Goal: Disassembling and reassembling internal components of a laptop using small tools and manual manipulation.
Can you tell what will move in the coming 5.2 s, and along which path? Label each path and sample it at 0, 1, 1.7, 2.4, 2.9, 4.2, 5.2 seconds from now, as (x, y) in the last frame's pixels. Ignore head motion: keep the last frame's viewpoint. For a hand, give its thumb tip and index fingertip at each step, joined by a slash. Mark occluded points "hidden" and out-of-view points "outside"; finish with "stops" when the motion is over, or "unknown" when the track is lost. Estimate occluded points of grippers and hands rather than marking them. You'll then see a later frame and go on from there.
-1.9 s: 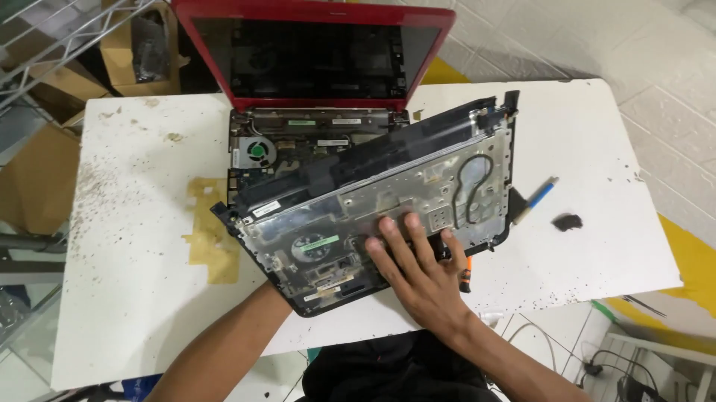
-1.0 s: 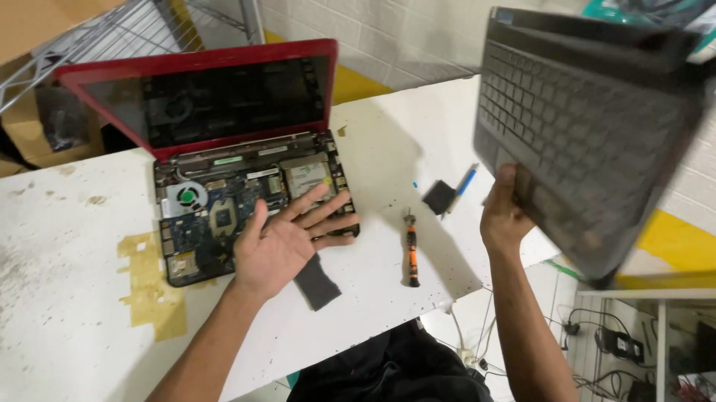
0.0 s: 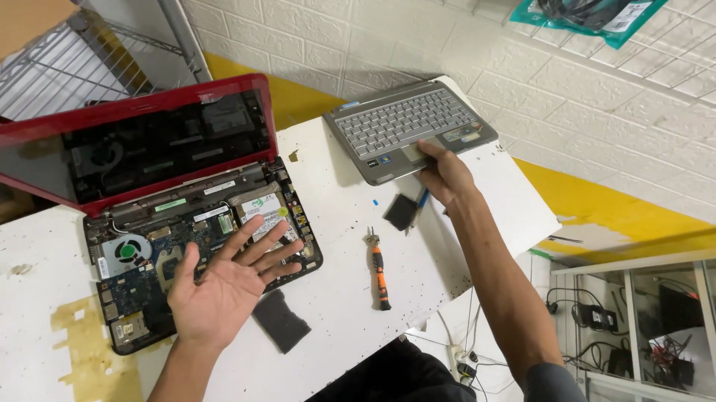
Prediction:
blue craft knife: (420, 207) (420, 207) (411, 211) (415, 215) (415, 214) (377, 204) (445, 203)
left hand: (195, 244)/(262, 216) (195, 241)/(264, 218) (26, 258)/(87, 240) (165, 241)/(171, 238) (247, 270)/(248, 256) (251, 252)/(245, 236) (237, 250)/(237, 247)
right hand: (420, 142)/(418, 135) (424, 161)/(427, 175) (413, 190)/(412, 191) (419, 220)/(408, 209) (424, 215)/(412, 205) (379, 204)/(361, 208) (443, 203)/(449, 230)

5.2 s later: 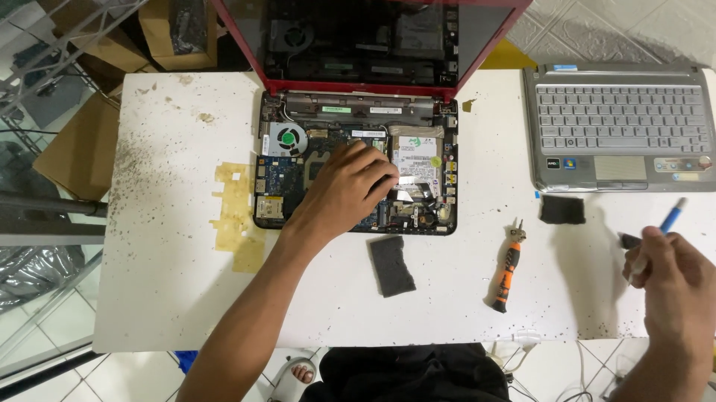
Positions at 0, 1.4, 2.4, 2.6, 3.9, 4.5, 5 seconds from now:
blue craft knife: (658, 238) (576, 254) (576, 254) (576, 254) (578, 243) (633, 243) (649, 237)
left hand: (393, 182)/(393, 178) (388, 213)/(407, 193) (383, 200)/(388, 196) (393, 205)/(392, 195) (411, 191)/(408, 182) (400, 189)/(413, 177) (409, 191)/(413, 176)
right hand: (648, 236)/(638, 269) (408, 210)/(411, 190) (401, 205)/(403, 191) (403, 207)/(406, 191) (574, 257)/(577, 280) (611, 250)/(592, 251) (613, 246)/(609, 239)

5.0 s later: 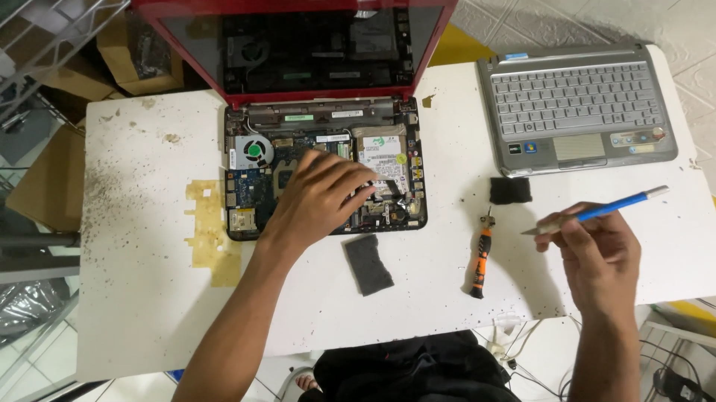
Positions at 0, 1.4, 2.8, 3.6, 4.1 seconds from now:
blue craft knife: (594, 212) (391, 191) (461, 174) (510, 221) (510, 221)
orange and black screwdriver: (482, 256) (482, 256) (482, 256) (482, 243) (451, 212)
left hand: (372, 191)/(374, 176) (362, 202)/(361, 201) (364, 202)/(362, 203) (365, 202)/(367, 199) (359, 204)/(365, 198)
right hand: (567, 224)/(563, 217) (382, 207)/(392, 194) (448, 193)/(450, 184) (472, 258)/(487, 276) (434, 221)/(435, 210)

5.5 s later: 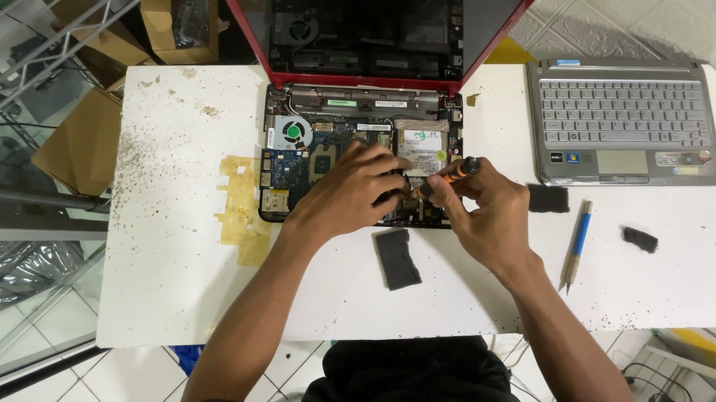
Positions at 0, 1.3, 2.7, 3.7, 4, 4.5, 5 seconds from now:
orange and black screwdriver: (445, 179) hidden hidden (456, 224) (360, 232) (349, 226) (346, 224)
left hand: (403, 196)/(399, 195) (393, 179)/(393, 178) (312, 223)/(319, 202) (308, 219)/(314, 209) (310, 220)/(315, 216) stops
right hand: (434, 179)/(446, 175) (421, 182)/(427, 177) (409, 185)/(432, 183) (441, 192)/(438, 226) (348, 238)/(354, 249) (339, 228)/(341, 238) (326, 229)/(327, 228)

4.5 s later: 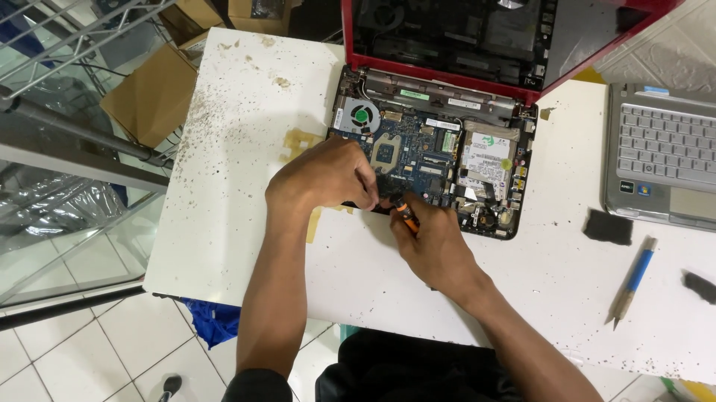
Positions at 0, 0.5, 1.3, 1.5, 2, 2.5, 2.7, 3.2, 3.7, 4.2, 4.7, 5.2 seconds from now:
left hand: (371, 208)/(378, 202) (373, 205)/(379, 203) (382, 205)/(382, 202) (383, 206)/(382, 204) (378, 210)/(380, 203) (379, 205)/(382, 199) (379, 205)/(382, 198) (366, 206)/(374, 188) (367, 198)/(377, 188) (367, 199)/(375, 198) (366, 199)/(370, 198) (364, 206)/(368, 198)
right hand: (397, 217)/(397, 227) (386, 215)/(387, 214) (384, 214)/(386, 217) (384, 212)/(386, 219) (385, 218)/(388, 226) (389, 218)/(388, 214) (387, 222)/(388, 210) stops

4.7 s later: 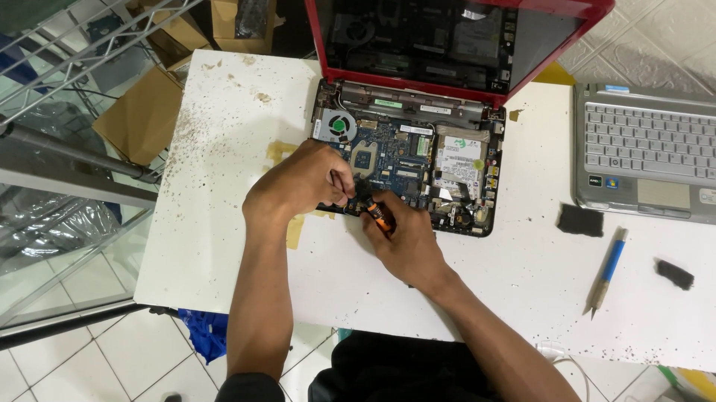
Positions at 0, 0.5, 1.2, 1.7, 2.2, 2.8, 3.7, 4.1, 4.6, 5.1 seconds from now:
orange and black screwdriver: (378, 217) (378, 217) (386, 210) (508, 151) (506, 129) (521, 137) (522, 147) (511, 148) (507, 154) (491, 153)
left hand: (343, 203)/(347, 202) (341, 210)/(345, 202) (338, 208)/(332, 191) (341, 207)/(336, 191) (344, 184)/(345, 178) (433, 145)/(446, 143) (432, 144)/(435, 139) (435, 146)/(436, 139) (436, 146)/(438, 140) (430, 143)/(432, 142)
right hand: (364, 220)/(368, 208) (364, 220)/(366, 209) (369, 217)/(369, 209) (527, 130)/(502, 126) (527, 116)/(515, 120) (545, 122)/(530, 130) (525, 132)/(520, 138) (508, 134)/(508, 136) (509, 139)/(510, 156) (488, 148)/(501, 145)

